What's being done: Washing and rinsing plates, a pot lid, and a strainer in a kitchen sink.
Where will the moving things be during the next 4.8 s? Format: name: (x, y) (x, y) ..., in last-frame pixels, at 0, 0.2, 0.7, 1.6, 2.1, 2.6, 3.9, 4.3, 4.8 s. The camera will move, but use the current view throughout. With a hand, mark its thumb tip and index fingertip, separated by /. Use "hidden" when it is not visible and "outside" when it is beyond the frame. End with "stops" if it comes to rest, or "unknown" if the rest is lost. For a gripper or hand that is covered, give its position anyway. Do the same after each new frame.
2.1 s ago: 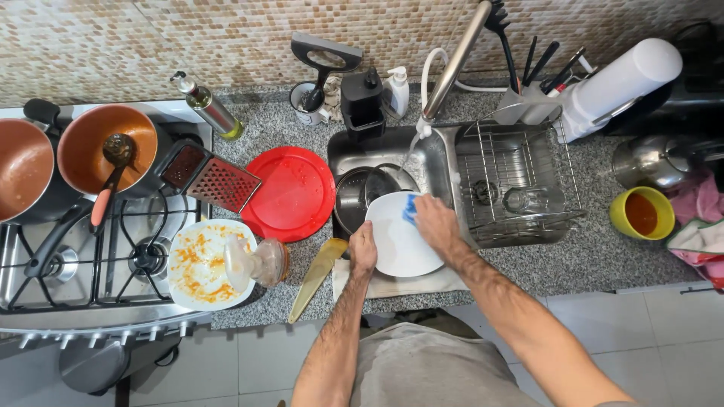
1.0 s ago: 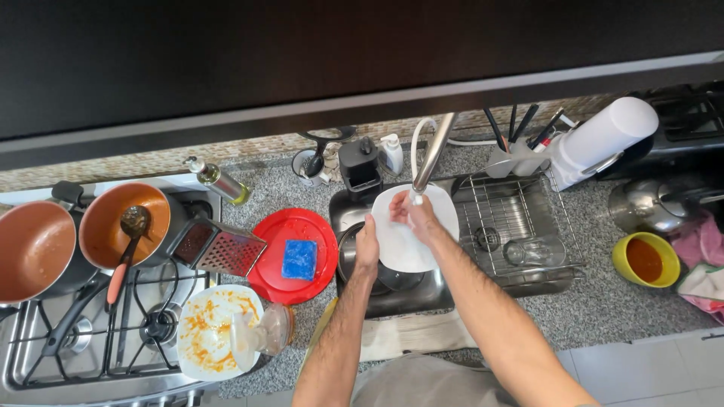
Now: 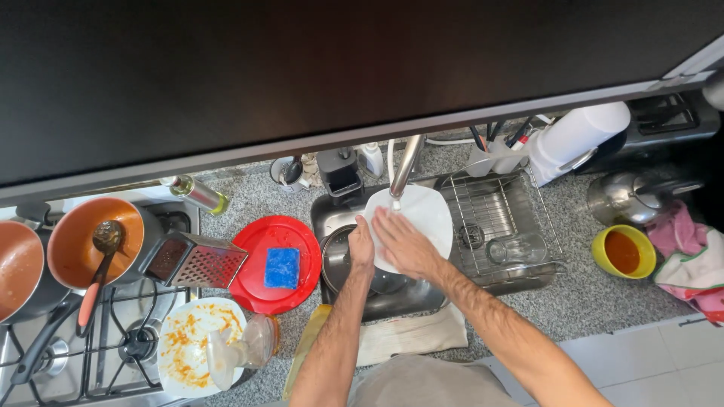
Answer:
clean white plate: (408, 230) (396, 226) (390, 226) (387, 228) (390, 233) (398, 221) (401, 220) (406, 222) (380, 233)
left hand: (358, 216)/(377, 231) (344, 210)/(368, 225) (354, 205)/(367, 224) (360, 195)/(367, 212) (360, 196)/(366, 219) (352, 196)/(364, 216) (352, 183)/(365, 198) (368, 193)/(372, 207) (327, 205)/(345, 216)
right hand: (383, 249)/(370, 220) (414, 254)/(396, 235) (413, 243)/(408, 215) (401, 241)/(411, 211) (409, 248)/(397, 231) (407, 242)/(399, 217) (427, 210)/(424, 222) (403, 184)/(416, 206) (377, 190)/(393, 211)

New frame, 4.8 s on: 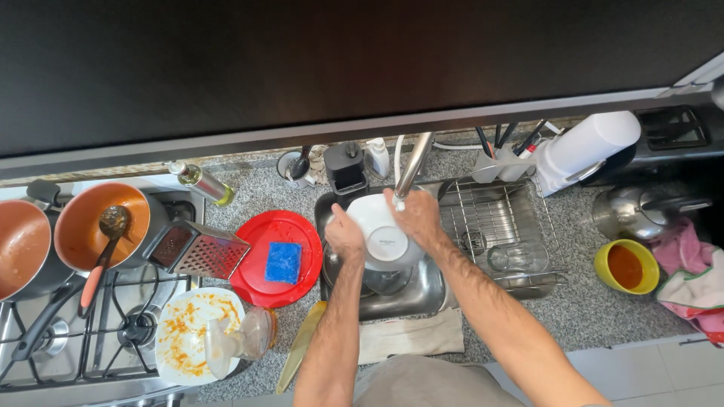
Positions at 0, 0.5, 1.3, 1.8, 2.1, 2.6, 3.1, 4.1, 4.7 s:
clean white plate: (386, 234) (390, 224) (404, 230) (407, 222) (399, 221) (402, 231) (490, 179) (481, 177) (500, 169)
left hand: (335, 203)/(351, 215) (347, 222)/(352, 231) (371, 213)/(379, 223) (363, 207)/(380, 221) (344, 206)/(369, 217) (362, 219)/(375, 229) (369, 252)/(376, 260) (330, 270)/(333, 259) (298, 274)/(298, 262)
right hand: (386, 191)/(400, 212) (411, 198)/(417, 221) (403, 248)/(410, 222) (397, 231)/(405, 207) (405, 258)/(392, 231) (427, 265)/(418, 255) (522, 171)/(519, 167) (484, 182)/(491, 170) (305, 327)/(299, 298)

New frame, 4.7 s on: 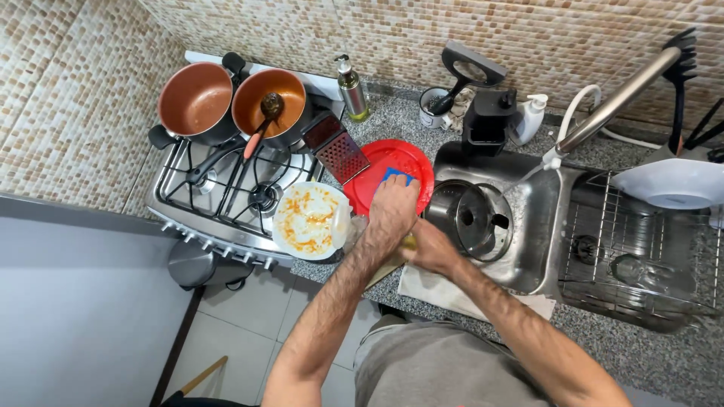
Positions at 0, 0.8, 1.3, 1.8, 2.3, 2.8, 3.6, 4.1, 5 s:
sauce-stained white plate: (311, 220) (311, 220) (311, 215) (312, 211) (343, 221) (341, 221) (341, 213) stops
hand blender in clear cup: (355, 233) (410, 85) (401, 81) stops
large glass pot lid: (484, 222) (484, 222) (484, 222) (484, 222) (484, 222) (476, 213) (517, 202) (503, 180) (483, 180)
left hand: (408, 202)/(412, 192) (359, 181)/(371, 174) (317, 183)/(329, 176) (283, 189)/(288, 191) (310, 199)/(312, 200) (305, 201)/(308, 203) (473, 217)/(465, 229) (458, 185)/(455, 172) (446, 177)/(445, 167)
right hand: (396, 252)/(399, 226) (396, 100)/(410, 90) (396, 132)/(412, 125) (345, 221)/(350, 213) (380, 232)/(379, 220) (487, 232)/(491, 206) (530, 205)/(521, 196) (581, 209)/(573, 211) (386, 185)/(390, 169)

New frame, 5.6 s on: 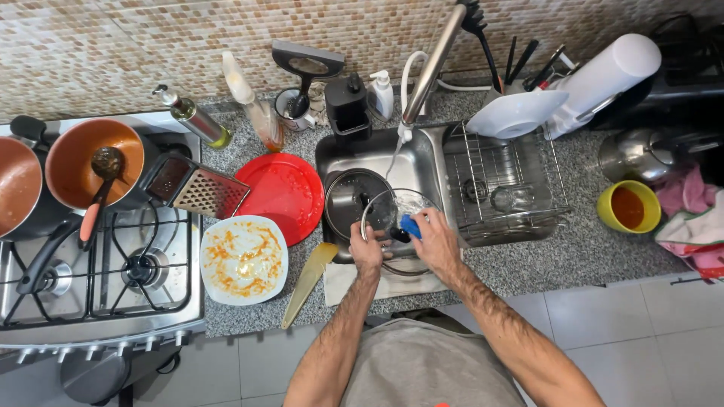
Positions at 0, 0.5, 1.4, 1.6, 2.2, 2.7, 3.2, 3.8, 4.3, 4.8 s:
blue sponge: (411, 226) (390, 221) (402, 211) (386, 245) (395, 223) (415, 256) (390, 253) (391, 254) (393, 213) (377, 229)
large glass pot lid: (402, 231) (409, 241) (407, 242) (408, 239) stops
right hand: (412, 235)/(412, 218) (389, 232)/(394, 212) (406, 221)/(409, 208) (389, 255)/(390, 243) (392, 235)/(406, 214) (418, 266)/(414, 258) (393, 255)/(394, 245) (392, 269)/(392, 266) (388, 230)/(383, 211) (383, 231)/(381, 231)

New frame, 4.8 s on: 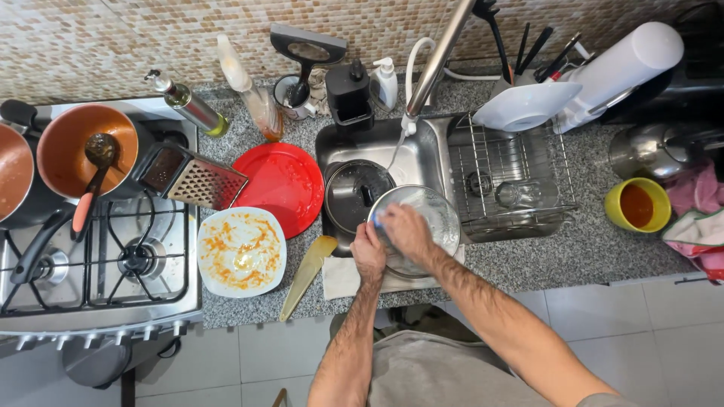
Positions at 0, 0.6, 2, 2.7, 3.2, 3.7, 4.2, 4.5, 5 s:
blue sponge: (379, 222) (402, 248) (283, 193) stops
large glass pot lid: (414, 231) (411, 228) (412, 177) (400, 191) (399, 176) (403, 180) (402, 174) (417, 180) (412, 176)
left hand: (370, 223)/(374, 225) (367, 222)/(373, 226) (370, 176)/(372, 170) (365, 173)/(362, 174) (364, 160)/(364, 154) (365, 169)/(368, 168) (360, 162)/(365, 161) (377, 171)/(380, 169) (373, 170)/(376, 167)
right hand: (386, 224)/(383, 223) (407, 252)/(402, 251) (391, 162)/(375, 165) (438, 199)/(440, 195) (432, 190)/(435, 181) (443, 185)/(445, 161) (401, 209)/(389, 187) (395, 192)/(390, 164) (382, 220)/(381, 181)

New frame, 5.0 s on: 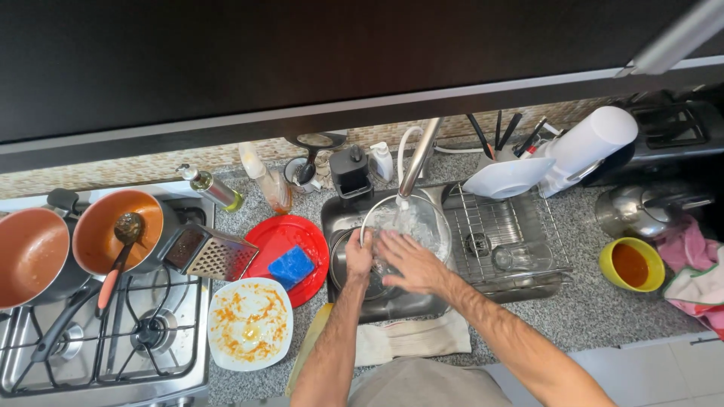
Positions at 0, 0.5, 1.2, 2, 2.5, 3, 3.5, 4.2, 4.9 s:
blue sponge: (291, 267) (291, 267) (291, 267) (291, 267) (291, 267) (291, 267) (291, 267) (291, 267) (267, 272)
large glass pot lid: (406, 237) (402, 239) (403, 218) (492, 175) (505, 198) (503, 186) (513, 182) stops
small glass pot lid: (351, 259) (351, 259) (351, 259) (352, 260) (355, 257) (364, 272) (395, 267) (390, 236) (339, 276)
left hand: (369, 233)/(373, 230) (347, 227)/(361, 244) (355, 217)/(363, 209) (364, 264)/(356, 247) (357, 268)/(353, 251) (349, 279)/(351, 266) (379, 260)/(379, 246) (358, 235)/(359, 228) (342, 277)/(336, 263)
right hand: (380, 282)/(377, 244) (410, 233)/(413, 235) (447, 205)/(440, 215) (506, 173)/(496, 161) (511, 184)/(503, 177) (502, 162)/(507, 145) (406, 250)/(405, 251) (410, 249)/(422, 239) (295, 273)/(271, 252)

